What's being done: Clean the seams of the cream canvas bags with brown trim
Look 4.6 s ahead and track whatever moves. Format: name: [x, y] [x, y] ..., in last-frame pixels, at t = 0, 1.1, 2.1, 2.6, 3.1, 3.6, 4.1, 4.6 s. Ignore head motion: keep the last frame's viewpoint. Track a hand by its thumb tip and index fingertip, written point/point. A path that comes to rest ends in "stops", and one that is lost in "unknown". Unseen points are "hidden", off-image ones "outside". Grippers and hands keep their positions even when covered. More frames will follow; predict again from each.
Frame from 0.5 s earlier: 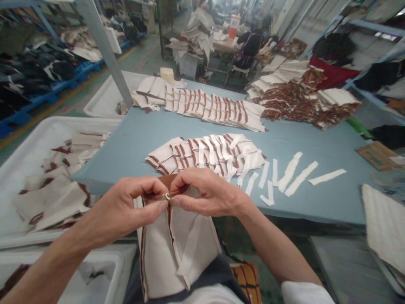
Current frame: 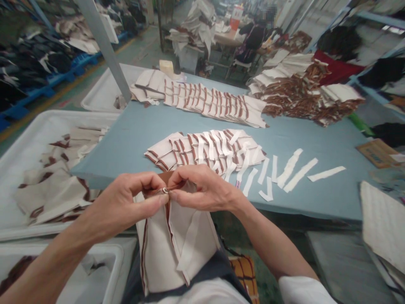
cream canvas bag with brown trim: [172, 236] [176, 232] [177, 225] [173, 226] [172, 227] [156, 215] [157, 213] [160, 213]
white fabric strip: [189, 245] [194, 238] [193, 233] [189, 231] [189, 234] [181, 223] [188, 197] hidden
left hand: [163, 195]/[158, 205] [159, 183]/[161, 203] [161, 191]/[166, 197] [158, 191]/[161, 200] [154, 184]/[145, 195] unknown
right hand: [171, 195]/[173, 197] [166, 193]/[173, 190] [173, 180]/[174, 193] [176, 181]/[173, 191] [167, 183]/[170, 183] [166, 207]/[179, 201] [192, 189]/[197, 197] [205, 183]/[203, 176]

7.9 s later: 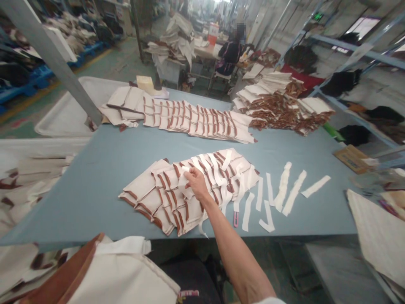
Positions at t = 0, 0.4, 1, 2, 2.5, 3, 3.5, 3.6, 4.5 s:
cream canvas bag with brown trim: hidden [133, 298] outside outside outside outside outside outside outside
white fabric strip: [185, 182] [162, 203] outside outside outside outside outside outside outside
right hand: [180, 171]/[181, 172] [164, 214]/[163, 214] outside unknown

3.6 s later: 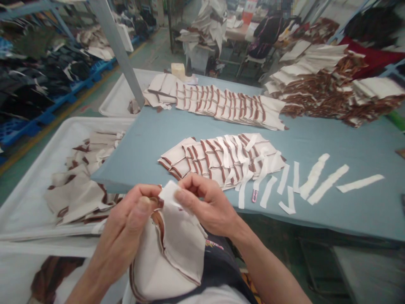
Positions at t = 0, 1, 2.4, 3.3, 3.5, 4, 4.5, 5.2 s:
cream canvas bag with brown trim: [170, 252] [153, 236] [169, 220] [174, 216] [178, 227] [174, 238] [175, 243] [191, 242]
white fabric strip: [171, 198] [159, 219] [182, 202] [180, 203] [182, 207] [175, 205] [186, 226] [191, 242]
left hand: [151, 195]/[156, 204] [137, 202]/[144, 210] [161, 198]/[168, 200] [168, 202]/[176, 200] [171, 202]/[178, 206] [164, 191]/[166, 198] [168, 196]/[176, 204] [167, 200]/[180, 203]
right hand: [170, 192]/[180, 200] [158, 210]/[169, 228] [170, 195]/[182, 208] [173, 193]/[185, 208] [177, 195]/[187, 209] [182, 192]/[189, 221] [207, 235]/[209, 205] [183, 207]/[190, 207]

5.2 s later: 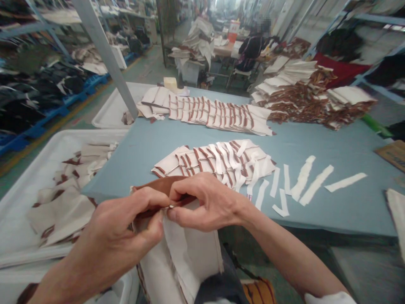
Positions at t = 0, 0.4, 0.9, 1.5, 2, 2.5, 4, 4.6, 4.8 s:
cream canvas bag with brown trim: [178, 249] [193, 245] [181, 249] [177, 252] [178, 257] [178, 262] outside outside outside
white fabric strip: [178, 249] [184, 247] [179, 255] [181, 259] [184, 259] [187, 269] hidden hidden hidden
left hand: [155, 209]/[169, 211] [161, 214]/[177, 219] [157, 219]/[168, 223] [165, 225]/[157, 239] [171, 225]/[171, 243] [158, 211]/[163, 235] [155, 257]/[162, 256] [161, 285]/[152, 298] [156, 276]/[148, 292]
right hand: [171, 214]/[179, 215] [178, 213]/[185, 214] [183, 220]/[182, 223] [176, 228]/[181, 229] [185, 231]/[185, 231] [170, 240]/[191, 237] [171, 258]/[177, 255] [152, 296]/[180, 278] [163, 279]/[173, 280]

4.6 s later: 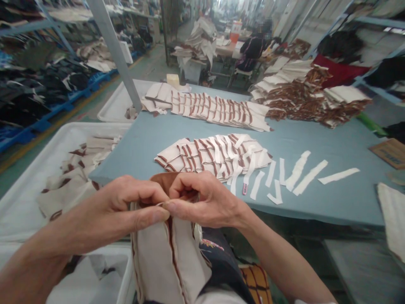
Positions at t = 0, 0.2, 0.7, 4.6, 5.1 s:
cream canvas bag with brown trim: [168, 248] [168, 248] [176, 209] hidden [184, 192]
white fabric strip: hidden hidden hidden [188, 160] [178, 143]
left hand: [166, 212]/[159, 227] [162, 211]/[156, 227] [168, 182]/[164, 196] unknown
right hand: [161, 210]/[181, 208] [168, 207]/[175, 211] [170, 177]/[179, 180] [191, 159]/[190, 169] [177, 144]/[183, 153]

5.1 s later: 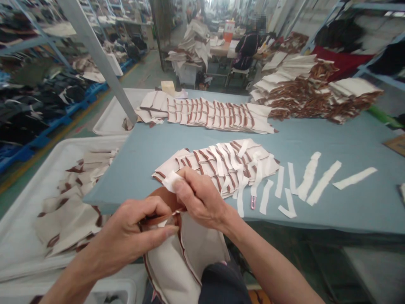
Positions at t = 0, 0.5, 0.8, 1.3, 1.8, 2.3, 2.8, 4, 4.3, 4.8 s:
cream canvas bag with brown trim: [182, 252] [186, 246] [188, 242] [181, 229] [172, 250] [171, 240] [174, 238] [164, 252] [172, 254] [176, 257]
white fabric strip: [171, 181] [174, 179] [178, 177] [184, 185] [168, 183] [172, 179] [170, 178] [173, 184] [174, 185] [166, 191]
left hand: [172, 223]/[160, 234] [175, 198]/[164, 225] [179, 206]/[171, 225] [181, 218]/[168, 239] [176, 216]/[159, 223] [165, 207]/[155, 225] [165, 200]/[162, 216] [161, 207]/[160, 232] [165, 215]/[161, 231] [173, 214]/[164, 234]
right hand: [170, 183]/[178, 193] [171, 181]/[180, 189] [178, 178]/[186, 189] [186, 186]/[188, 198] [166, 188]/[175, 195] [167, 180]/[175, 189] [168, 180]/[178, 186] [168, 187]/[174, 194] [166, 189]/[173, 196] [165, 196]/[171, 202]

